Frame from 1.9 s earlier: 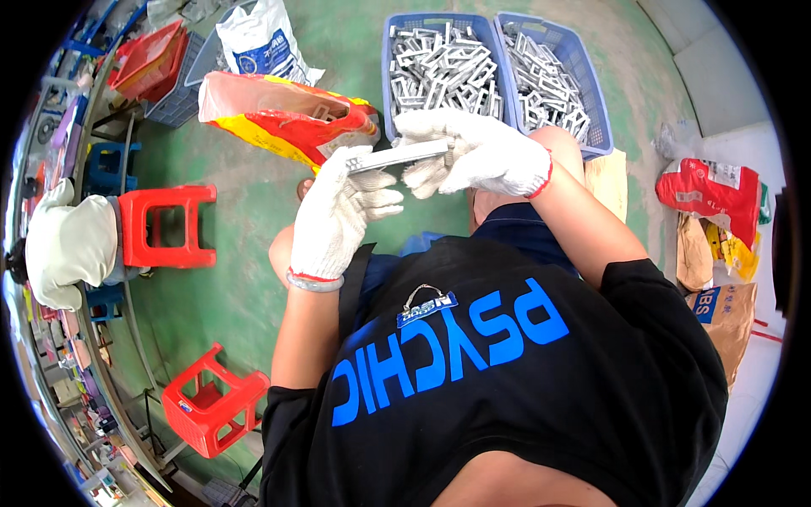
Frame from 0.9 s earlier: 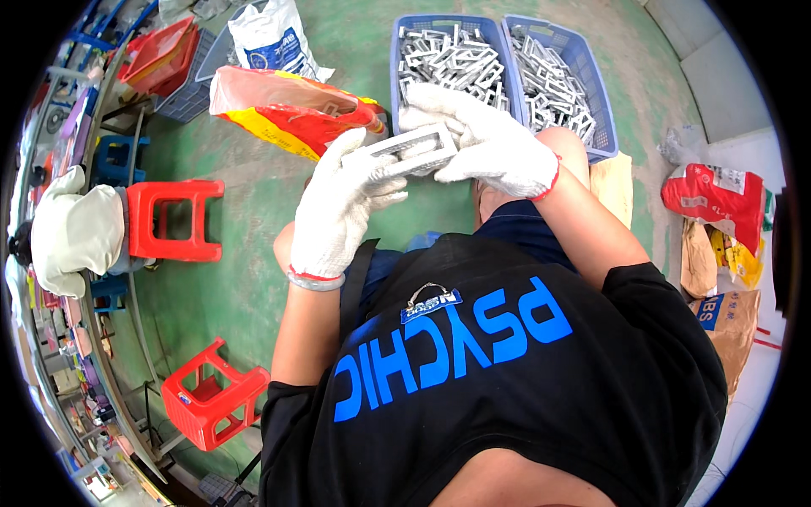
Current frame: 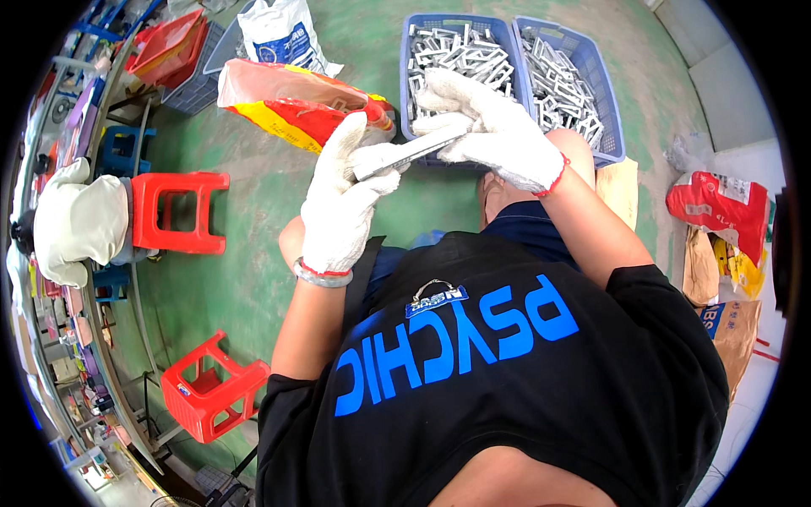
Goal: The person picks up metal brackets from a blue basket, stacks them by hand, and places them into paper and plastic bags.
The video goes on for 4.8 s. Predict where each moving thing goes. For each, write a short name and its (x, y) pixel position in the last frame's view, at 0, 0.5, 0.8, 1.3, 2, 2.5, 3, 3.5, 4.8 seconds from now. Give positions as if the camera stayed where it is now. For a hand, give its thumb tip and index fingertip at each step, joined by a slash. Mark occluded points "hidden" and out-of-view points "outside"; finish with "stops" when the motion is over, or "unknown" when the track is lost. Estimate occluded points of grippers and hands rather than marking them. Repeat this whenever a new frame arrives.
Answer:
silver rectangular metal bracket: (411, 150) (410, 146) (407, 153) (350, 125) hidden hidden hidden hidden hidden
bunch of silver metal brackets: hidden hidden hidden hidden hidden (469, 73) (486, 80) (474, 88) (430, 131)
left hand: (386, 181)/(360, 118) (387, 167)/(360, 116) (370, 151)/(374, 128) (304, 129)/(317, 117) (271, 96)/(268, 95) (297, 134)/(286, 130) (318, 143)/(310, 138) (395, 149)/(385, 140) (388, 147)/(384, 122)
right hand: (456, 145)/(430, 80) (453, 142)/(428, 90) (447, 138)/(424, 104) (442, 128)/(433, 121) (460, 69)/(482, 78) (450, 67)/(482, 59) (483, 81)/(489, 75) (488, 88)/(481, 79) (465, 152)/(450, 96)

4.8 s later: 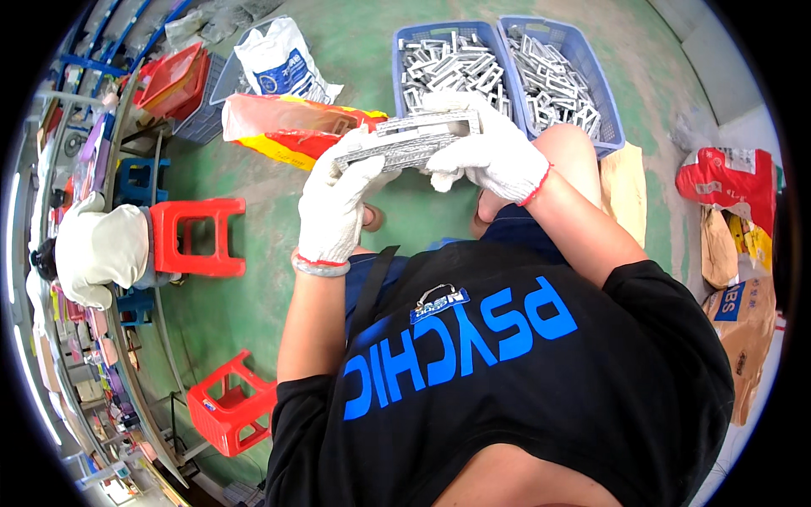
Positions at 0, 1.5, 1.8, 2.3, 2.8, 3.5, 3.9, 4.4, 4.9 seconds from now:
bunch of silver metal brackets: (409, 141) (396, 139) (392, 139) (391, 140) (391, 140) (393, 139) (394, 142) (389, 144) (397, 139)
left hand: (372, 160)/(369, 137) (331, 157)/(368, 152) (325, 158)/(361, 155) (325, 160)/(355, 156) (326, 160)/(359, 155) (358, 183)/(334, 139) (367, 187)/(317, 132) (357, 184)/(303, 127) (337, 157)/(325, 130)
right hand: (442, 156)/(426, 106) (425, 133)/(415, 91) (424, 128)/(413, 90) (421, 129)/(411, 92) (420, 129)/(414, 96) (431, 142)/(417, 98) (433, 139)/(416, 96) (432, 143)/(416, 100) (429, 142)/(405, 94)

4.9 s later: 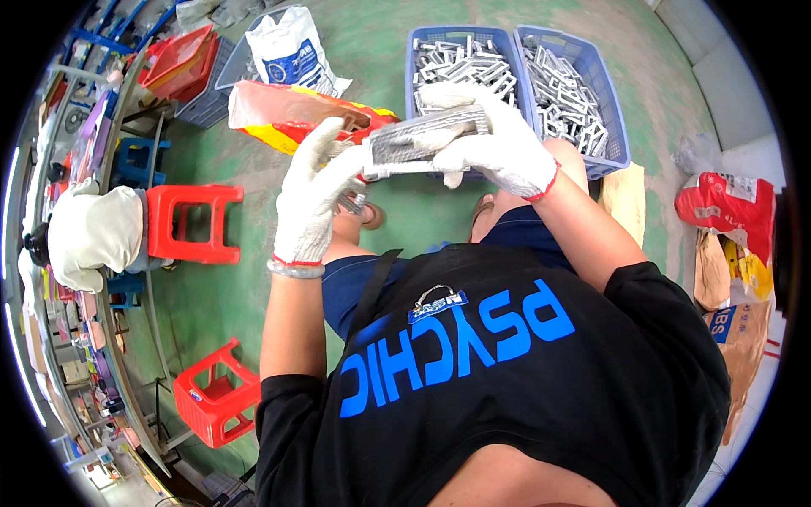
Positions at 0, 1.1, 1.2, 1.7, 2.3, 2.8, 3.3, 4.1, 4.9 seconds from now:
bunch of silver metal brackets: (416, 143) (402, 159) (401, 159) (384, 164) (390, 160) (394, 162) (405, 152) (417, 153) (416, 159)
left hand: (352, 156)/(339, 127) (363, 151)/(381, 143) (362, 152)/(380, 142) (316, 168)/(334, 139) (342, 159)/(351, 144) (335, 144)/(354, 140) (381, 177)/(373, 139) (399, 176)/(368, 105) (387, 166)/(378, 137)
right hand: (449, 150)/(428, 98) (413, 169)/(394, 120) (414, 167)/(394, 120) (437, 142)/(412, 115) (408, 163)/(389, 141) (424, 141)/(406, 135) (436, 141)/(414, 129) (449, 140)/(423, 113) (434, 148)/(412, 134)

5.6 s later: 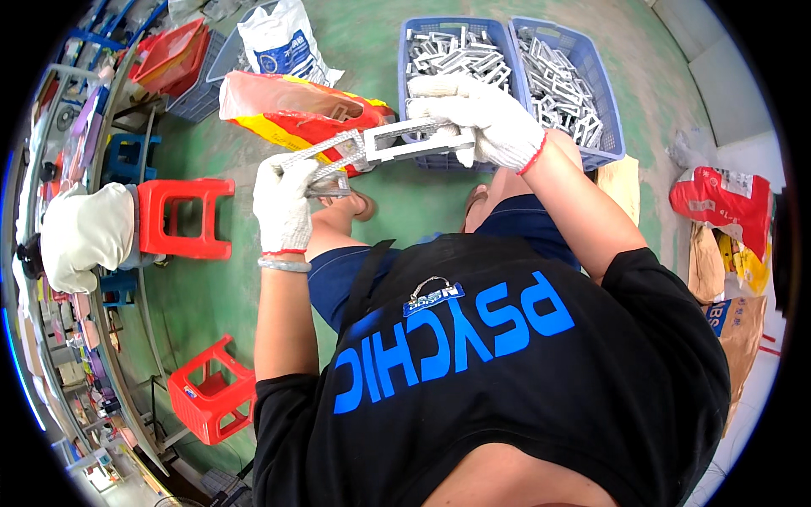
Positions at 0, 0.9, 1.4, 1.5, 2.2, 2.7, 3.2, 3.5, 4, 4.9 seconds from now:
bunch of silver metal brackets: (370, 152) (384, 153) (377, 153) (374, 155) (369, 159) (366, 143) (370, 146) (381, 169) (396, 152) (441, 72)
left hand: (307, 163)/(298, 156) (338, 158)/(333, 146) (341, 157)/(346, 149) (342, 154)/(348, 147) (337, 158)/(342, 145) (316, 158)/(316, 137) (330, 161)/(329, 144) (334, 167)/(343, 157) (362, 142)/(365, 134) (437, 48)/(428, 37)
right hand: (433, 104)/(416, 92) (419, 100)/(397, 107) (428, 72)/(393, 87) (421, 73)/(385, 91) (401, 113)/(369, 114) (421, 148)/(387, 107) (417, 144)/(398, 124) (409, 156)/(397, 140) (427, 155)/(409, 135) (466, 86)/(453, 73)

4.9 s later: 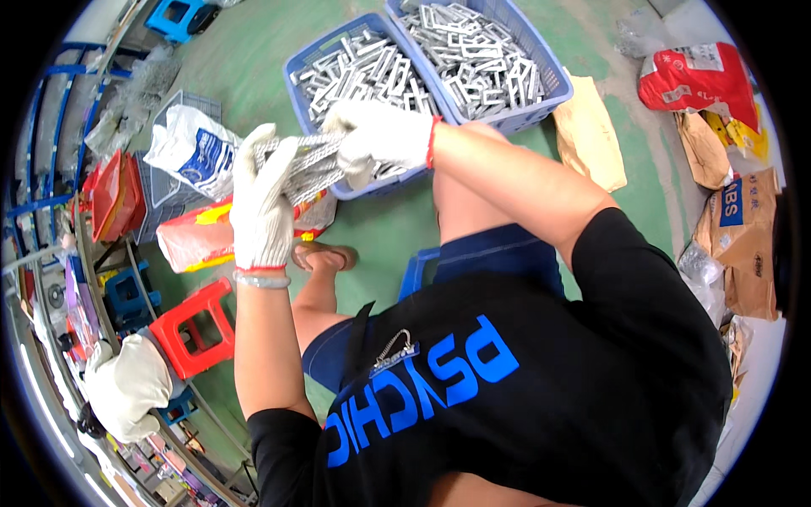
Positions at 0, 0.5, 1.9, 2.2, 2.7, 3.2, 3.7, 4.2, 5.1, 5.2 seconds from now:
bunch of silver metal brackets: (308, 165) (446, 95) hidden (444, 96) stops
silver rectangular metal bracket: hidden hidden hidden hidden (343, 141) (326, 144) (314, 147) (314, 149) (329, 168) (331, 170)
left hand: (285, 147)/(275, 129) (433, 99)/(433, 92) (358, 230)/(360, 227) (362, 231)/(365, 228) (352, 232)/(355, 227) (332, 178)/(342, 165) (326, 162)/(313, 138) (326, 168)/(308, 140) (326, 185)/(315, 166) (330, 186)/(321, 165)
right hand: (345, 155)/(327, 143) (464, 91)/(443, 83) (356, 114)/(350, 114) (358, 158)/(342, 150) (348, 153)/(334, 140) (317, 160)/(293, 128) (323, 127)/(318, 147) (322, 130)/(314, 147) (338, 149)/(304, 121) (340, 152)/(303, 127)

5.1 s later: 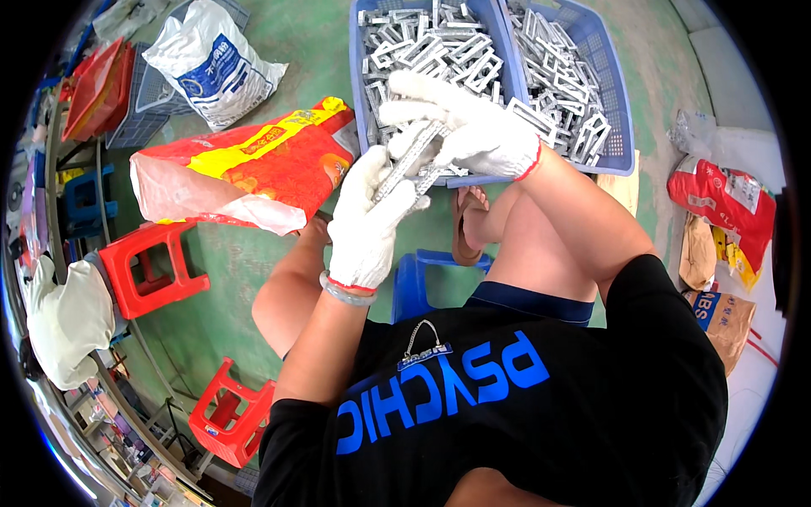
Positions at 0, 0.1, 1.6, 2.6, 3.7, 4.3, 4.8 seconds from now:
silver rectangular metal bracket: (413, 162) (414, 165) (371, 235) (330, 336) (293, 424) (324, 377) (187, 221)
silver rectangular metal bracket: hidden hidden (413, 138) (375, 378) (353, 390) (349, 365) (184, 213)
left hand: (406, 185)/(386, 145) (410, 188)/(395, 147) (393, 254)/(385, 209) (306, 354)/(321, 291) (294, 445)/(262, 394) (341, 390)/(355, 352) (176, 213)/(184, 201)
right hand: (446, 151)/(399, 84) (446, 155)/(393, 90) (438, 134)/(432, 124) (459, 415)/(389, 444) (412, 396)/(375, 262) (402, 336)/(329, 255) (465, 113)/(466, 94)

